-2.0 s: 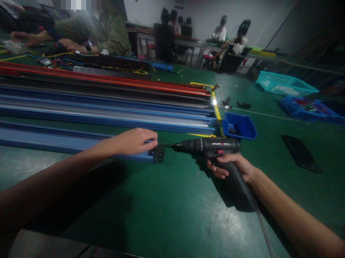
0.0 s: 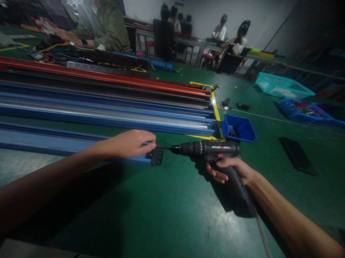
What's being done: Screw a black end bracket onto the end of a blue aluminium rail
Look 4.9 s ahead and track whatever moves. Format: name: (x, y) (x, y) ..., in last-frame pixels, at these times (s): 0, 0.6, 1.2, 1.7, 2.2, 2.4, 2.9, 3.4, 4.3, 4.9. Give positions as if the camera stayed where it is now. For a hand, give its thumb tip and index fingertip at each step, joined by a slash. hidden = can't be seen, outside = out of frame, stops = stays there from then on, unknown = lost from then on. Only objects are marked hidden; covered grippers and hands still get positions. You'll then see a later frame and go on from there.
right hand: (217, 164)/(209, 169) (217, 163)/(208, 167) (217, 162)/(208, 166) (218, 161)/(208, 166) (217, 160)/(208, 165) (217, 159)/(208, 165) (217, 158)/(208, 164) stops

